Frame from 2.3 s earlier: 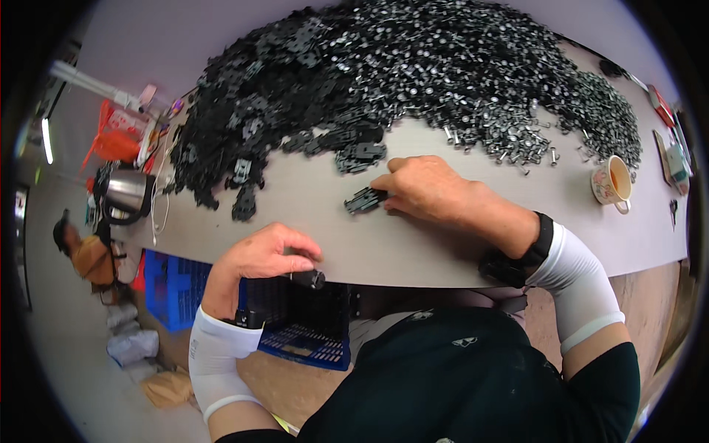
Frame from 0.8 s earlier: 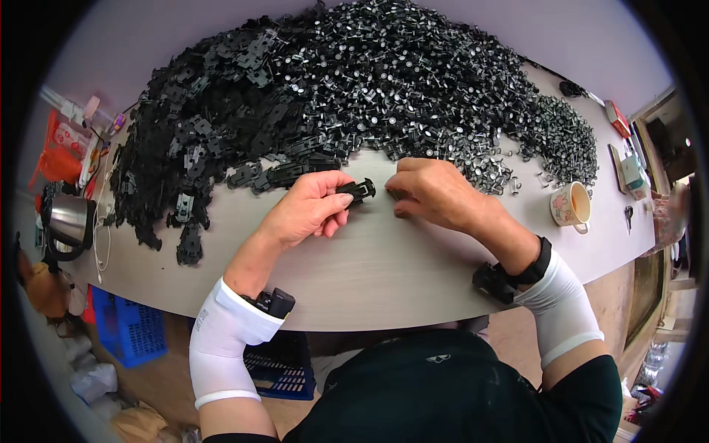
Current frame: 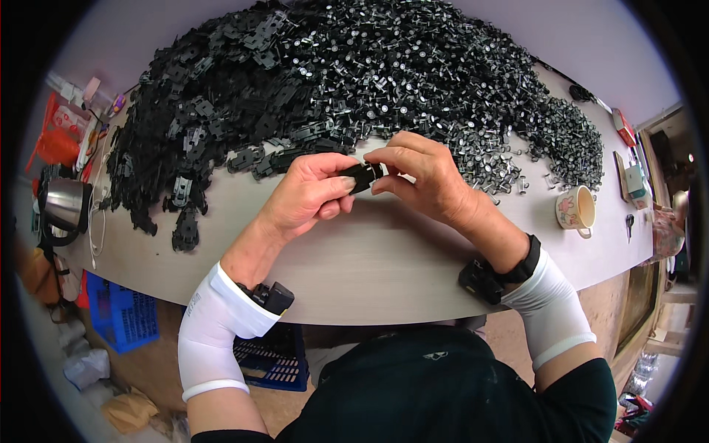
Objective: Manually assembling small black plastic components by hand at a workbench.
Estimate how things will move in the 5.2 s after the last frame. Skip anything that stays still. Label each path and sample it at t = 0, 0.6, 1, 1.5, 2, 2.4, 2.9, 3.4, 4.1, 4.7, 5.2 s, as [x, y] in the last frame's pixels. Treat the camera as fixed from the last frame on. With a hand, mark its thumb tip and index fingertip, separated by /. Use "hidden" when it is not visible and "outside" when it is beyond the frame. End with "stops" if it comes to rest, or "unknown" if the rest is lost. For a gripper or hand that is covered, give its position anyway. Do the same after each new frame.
black plastic toy car chassis: [359, 177] [333, 167] [336, 165] [334, 163] [335, 164] [332, 163] [328, 161] [328, 156] [330, 157] [323, 160] [329, 162]
small black gearbox with wheels: hidden hidden hidden hidden [382, 180] [373, 190] [377, 186] [381, 181] [393, 191] [391, 184] [377, 175]
left hand: [352, 181]/[365, 176] [349, 175]/[350, 149] [345, 176]/[350, 152] [341, 173]/[346, 148] [343, 169]/[348, 151] [342, 168]/[347, 150] [338, 165]/[342, 148] [334, 159]/[339, 139] [334, 159]/[340, 140] [332, 168]/[334, 137] [338, 176]/[339, 138]
right hand: [379, 190]/[372, 159] [360, 180]/[366, 159] [439, 140]/[445, 141] [421, 144]/[428, 158] [382, 166]/[398, 181] [377, 180]/[389, 192] [373, 199]/[367, 195] [396, 180]/[397, 171] [412, 177]/[397, 180] [399, 187]/[400, 181] [386, 180]/[388, 172]

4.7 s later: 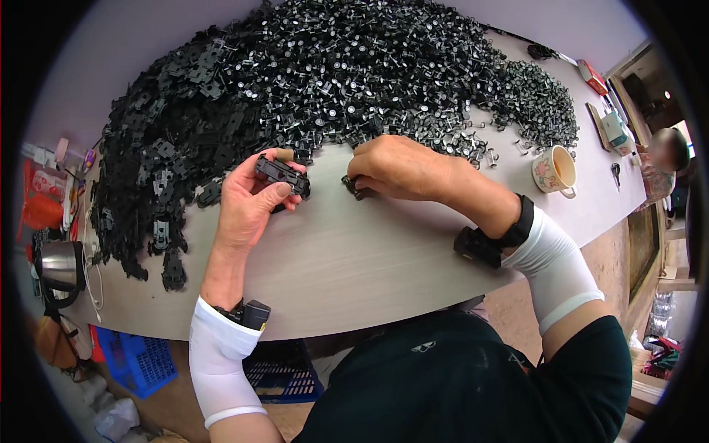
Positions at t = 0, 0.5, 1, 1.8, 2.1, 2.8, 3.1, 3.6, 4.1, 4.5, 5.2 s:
black plastic toy car chassis: [282, 176] [288, 175] [287, 175] [293, 180] [281, 176] [303, 242] [280, 309] [313, 285] stops
black plastic toy car chassis: hidden hidden hidden hidden hidden [289, 186] [291, 183] [285, 166] [293, 176] [298, 176] [299, 184]
small black gearbox with wheels: [354, 185] [337, 179] [296, 176] [300, 181] hidden hidden hidden hidden hidden hidden hidden
thin metal axle with wheels: hidden hidden hidden hidden hidden hidden hidden hidden hidden [374, 164] [329, 182]
left hand: [290, 183]/[288, 151] [298, 188]/[293, 150] [307, 197]/[293, 138] [312, 195]/[299, 138] [306, 191]/[294, 137] [249, 160]/[250, 137] [281, 189]/[282, 169] [276, 176]/[267, 169] [291, 182]/[291, 165] [293, 188]/[297, 168] [294, 187]/[296, 168]
right hand: [363, 186]/[362, 180] [347, 182]/[348, 174] [312, 178]/[317, 168] [317, 187]/[321, 176] [302, 187]/[311, 172] [316, 252]/[310, 238] [300, 305]/[297, 295] [389, 159]/[390, 158] [387, 163]/[392, 159] [385, 169]/[387, 163] [337, 193]/[332, 171]

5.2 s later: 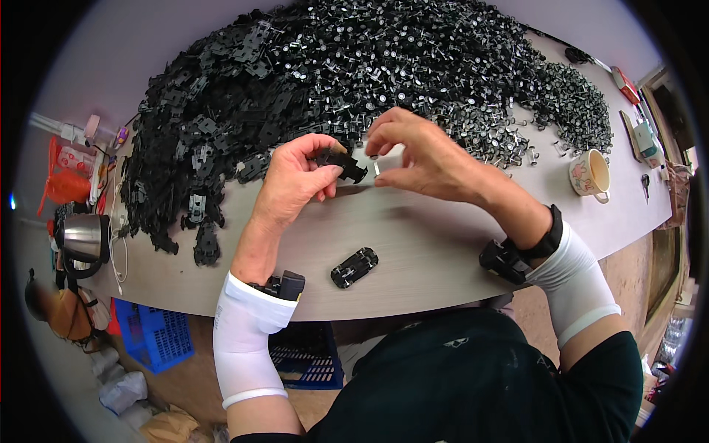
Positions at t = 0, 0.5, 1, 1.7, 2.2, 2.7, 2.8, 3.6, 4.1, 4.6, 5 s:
black plastic toy car chassis: [346, 167] [323, 149] [345, 151] [346, 163] [327, 146] [323, 151] [323, 149] [325, 149] [323, 153] [328, 150] [333, 153]
small black gearbox with wheels: hidden hidden hidden hidden hidden hidden hidden [399, 174] [392, 177] [393, 163] [377, 145]
thin metal axle with wheels: [376, 167] [349, 164] [359, 139] [361, 161] hidden hidden hidden hidden hidden hidden hidden
left hand: [340, 170]/[343, 152] [318, 139]/[322, 129] [341, 155]/[346, 145] [334, 164]/[351, 156] [329, 150]/[332, 136] [319, 150]/[324, 135] [322, 152]/[325, 134] [329, 152]/[331, 131] [325, 153]/[327, 132] [332, 162]/[333, 127] [341, 166]/[337, 123]
right hand: [384, 179]/[380, 157] [357, 174]/[348, 151] [362, 152]/[356, 132] [369, 168]/[349, 143] [346, 160]/[342, 139] [424, 107]/[422, 98] [427, 106]/[422, 100] [396, 147]/[394, 144] [406, 174]/[407, 171] [405, 172]/[413, 160] [387, 154]/[393, 147]

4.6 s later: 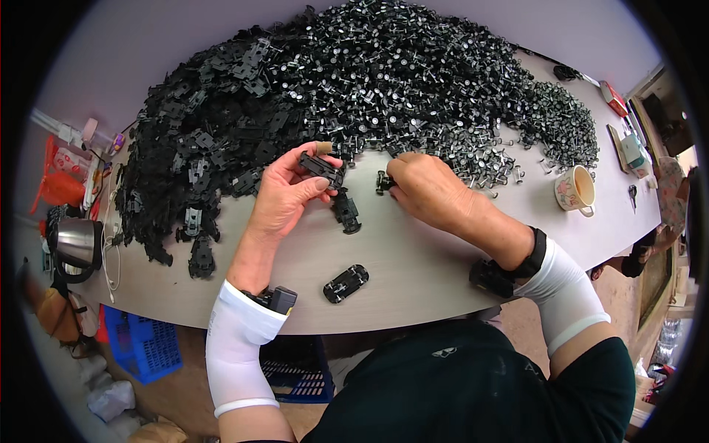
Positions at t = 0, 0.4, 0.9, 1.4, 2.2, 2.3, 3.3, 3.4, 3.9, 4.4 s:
black plastic toy car chassis: [346, 284] [346, 284] [346, 284] [346, 284] [295, 338] [299, 342] hidden hidden hidden hidden
black plastic toy car chassis: [347, 213] [347, 213] [347, 213] [347, 213] [347, 213] [347, 213] [345, 183] [345, 184] [341, 182] [355, 168]
small black gearbox with wheels: [383, 183] [369, 165] hidden hidden hidden hidden hidden hidden hidden hidden
thin metal axle with wheels: hidden hidden hidden hidden hidden hidden hidden [426, 170] [420, 168] [368, 169]
left hand: [325, 181]/[326, 147] [333, 185]/[330, 143] [340, 186]/[330, 138] [322, 160]/[333, 157] [322, 192]/[310, 192] [327, 198]/[309, 198] [340, 202]/[331, 191] [338, 201]/[328, 192] [331, 195]/[323, 189] [362, 183]/[353, 172]
right hand: [395, 191]/[403, 180] [378, 174]/[384, 167] [338, 177]/[343, 170] [329, 200]/[336, 159] [365, 274]/[351, 265] [376, 260]/[365, 253] [430, 155]/[428, 156] [436, 164]/[432, 164] [431, 165]/[430, 164] [381, 177]/[378, 173]

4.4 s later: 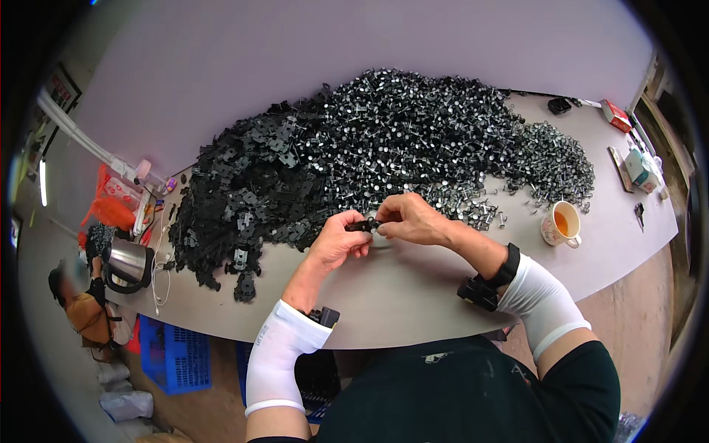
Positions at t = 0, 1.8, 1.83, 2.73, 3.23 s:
black plastic toy car chassis: [361, 226] [351, 203] [351, 203] [357, 216] [353, 210]
left hand: [371, 236]/[365, 227] [361, 221]/[361, 198] [361, 222]/[361, 198] [372, 236]/[369, 202] [365, 220]/[369, 225]
right hand: [383, 231]/[383, 227] [370, 218]/[368, 213] [370, 219]/[368, 213] [371, 231]/[376, 223] [378, 220]/[380, 206]

